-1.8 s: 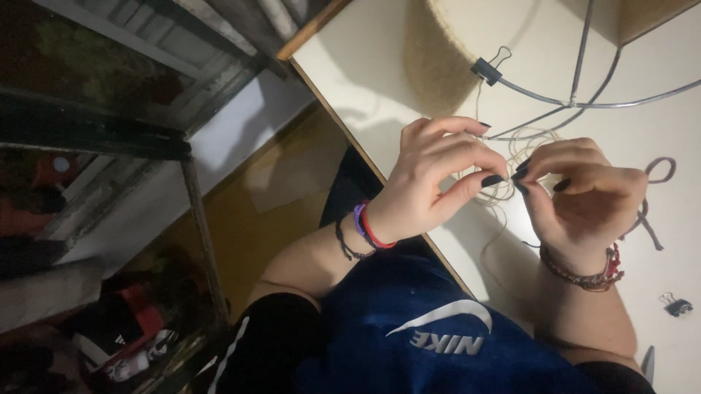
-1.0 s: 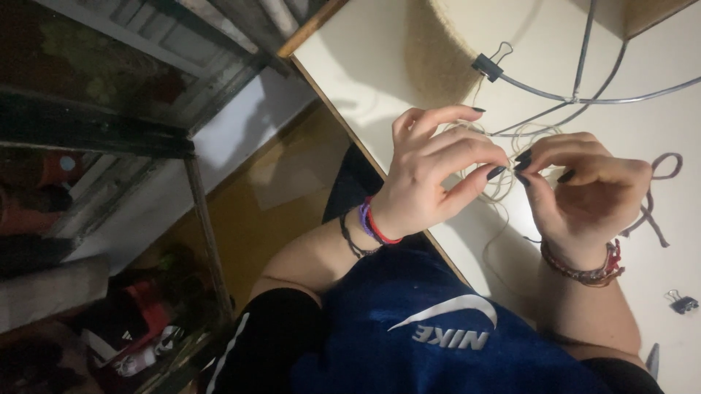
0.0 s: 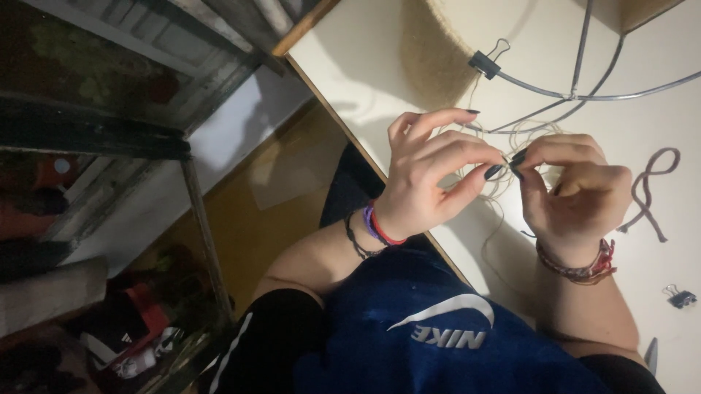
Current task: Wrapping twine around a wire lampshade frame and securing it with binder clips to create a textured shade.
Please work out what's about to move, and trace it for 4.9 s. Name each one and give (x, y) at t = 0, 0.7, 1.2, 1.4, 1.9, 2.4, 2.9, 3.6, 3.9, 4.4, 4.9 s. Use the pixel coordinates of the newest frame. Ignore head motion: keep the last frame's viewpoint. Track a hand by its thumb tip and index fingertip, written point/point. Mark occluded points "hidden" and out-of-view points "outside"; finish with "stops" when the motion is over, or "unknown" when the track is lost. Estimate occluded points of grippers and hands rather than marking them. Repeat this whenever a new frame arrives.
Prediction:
ball of jute twine with loose strand: (510, 165) (501, 165) (500, 162) (499, 164) (498, 167) (495, 167) (491, 168) (488, 163) (490, 165) (489, 162) (489, 158)
left hand: (485, 163)/(498, 160) (484, 158)/(483, 163) (478, 151)/(480, 155) (468, 157)/(473, 157) (473, 168)/(475, 163) (470, 167)/(470, 167) (463, 161)/(462, 166) (468, 159)/(467, 159) (463, 155)/(463, 154) (462, 147)/(465, 150) (463, 145)/(466, 146)
right hand: (529, 163)/(568, 191) (521, 148)/(546, 196) (524, 146)/(521, 178) (524, 146)/(538, 186) (514, 150)/(523, 182) (511, 152)/(519, 187) (507, 153)/(503, 151) (494, 146)/(490, 152) (503, 144)/(495, 144) (497, 148)/(494, 144) (492, 148)/(496, 144)

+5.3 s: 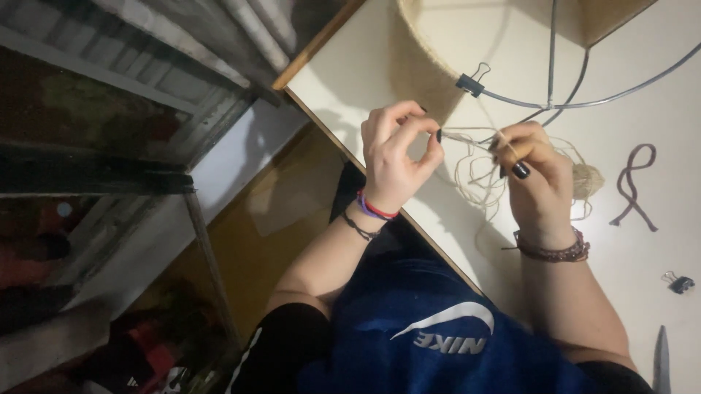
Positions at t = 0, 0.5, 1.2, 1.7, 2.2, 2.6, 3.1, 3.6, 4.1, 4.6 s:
ball of jute twine with loose strand: (482, 159) (493, 164) (584, 185) (614, 183) (558, 172) (491, 173) (459, 234) (432, 214) (483, 212) (431, 165)
left hand: (433, 135)/(436, 134) (452, 142)/(448, 120) (446, 163)/(446, 152) (426, 154)/(424, 163) (493, 211)/(494, 159) (496, 186)/(521, 152) (482, 261)/(472, 221) (439, 232)/(445, 204) (494, 234)/(520, 193) (451, 176)/(438, 145)
right hand: (513, 163)/(496, 170) (504, 152)/(490, 158) (567, 179)/(578, 164) (586, 179)/(623, 155) (539, 186)/(573, 143) (508, 197)/(517, 149) (540, 228)/(513, 208) (601, 225)/(576, 228) (526, 259)/(528, 225) (631, 219)/(621, 223)

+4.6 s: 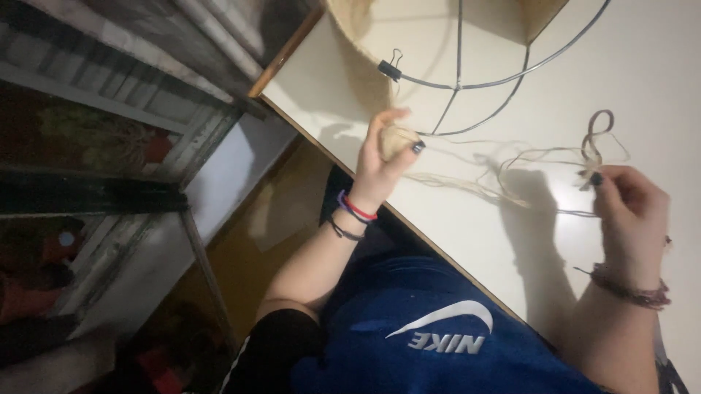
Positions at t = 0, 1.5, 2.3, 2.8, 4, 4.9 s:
ball of jute twine with loose strand: (399, 144) (414, 177) (403, 210) (367, 163) (396, 175) (377, 192)
left hand: (413, 149)/(400, 122) (413, 158)/(420, 149) (425, 196)/(423, 210) (343, 139)/(370, 139) (406, 162)/(402, 139) (371, 165)/(379, 170)
right hand: (594, 176)/(586, 181) (511, 173)/(504, 184) (606, 132)/(583, 116) (547, 157)/(550, 151) (507, 137)/(501, 151) (554, 134)/(557, 129)

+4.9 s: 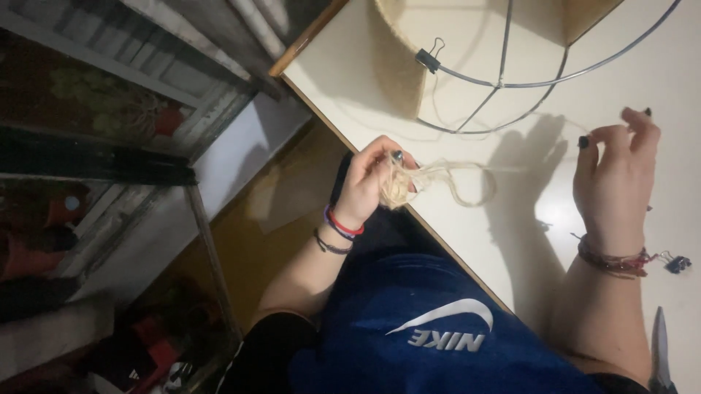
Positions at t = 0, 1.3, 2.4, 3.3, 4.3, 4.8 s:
ball of jute twine with loose strand: (396, 186) (517, 211) (565, 159) (578, 183) stops
twine-wrapped wire lampshade frame: (501, 44) (501, 44) (501, 44) (511, 19) (498, 30) (486, 21)
black binder clip: (427, 60) (427, 60) (427, 60) (637, 85) (603, 127) hidden
left hand: (396, 159)/(403, 164) (517, 232)/(559, 180) (449, 135)/(443, 105) (446, 146)/(468, 125) (434, 139)/(461, 108) (453, 147)/(466, 161)
right hand: (588, 143)/(592, 138) (504, 226)/(504, 175) (563, 161)/(582, 121) (668, 95)/(656, 77) (490, 123)/(481, 123) (534, 95)/(513, 121)

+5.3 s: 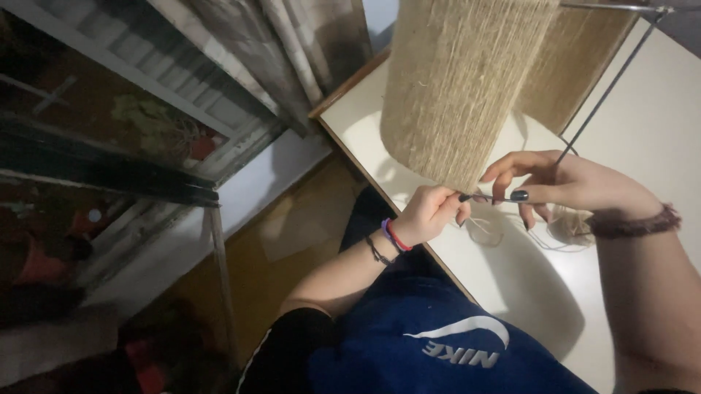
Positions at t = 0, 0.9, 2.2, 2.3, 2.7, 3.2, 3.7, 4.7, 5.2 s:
twine-wrapped wire lampshade frame: (506, 88) (528, 79) (518, 94) (520, 93) (515, 91) (518, 88) (511, 86) (504, 82) (503, 79)
left hand: (460, 193)/(471, 208) (570, 21)/outside outside/(565, 12) unknown
right hand: (513, 197)/(486, 187) (513, 186)/(487, 159) (603, 89)/(570, 123) (603, 90)/(571, 125) (614, 85)/(584, 130) (613, 78)/(606, 104) (620, 196)/(603, 202) (657, 230)/(626, 253) (597, 193)/(622, 185)

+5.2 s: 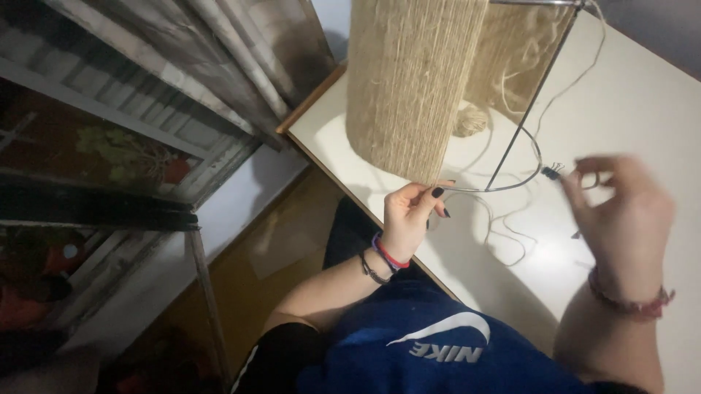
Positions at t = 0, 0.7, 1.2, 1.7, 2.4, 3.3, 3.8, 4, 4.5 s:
twine-wrapped wire lampshade frame: (455, 79) (461, 84) (456, 86) (454, 99) (468, 91) (477, 79) (466, 83) stops
left hand: (438, 189)/(443, 204) (441, 190)/(452, 188) (443, 192)/(449, 210) (447, 202)/(445, 228) (429, 193)/(434, 201) (480, 48)/(476, 18) (505, 27)/(462, 60) (500, 47)/(478, 93) outside/(494, 13)
right hand: (556, 180)/(578, 170) (561, 203)/(552, 217) (514, 182)/(517, 159) (474, 201)/(446, 172) (480, 202)/(448, 184) (481, 185)/(455, 164) (544, 43)/(502, 53) (535, 46)/(491, 52) (544, 48)/(517, 23)

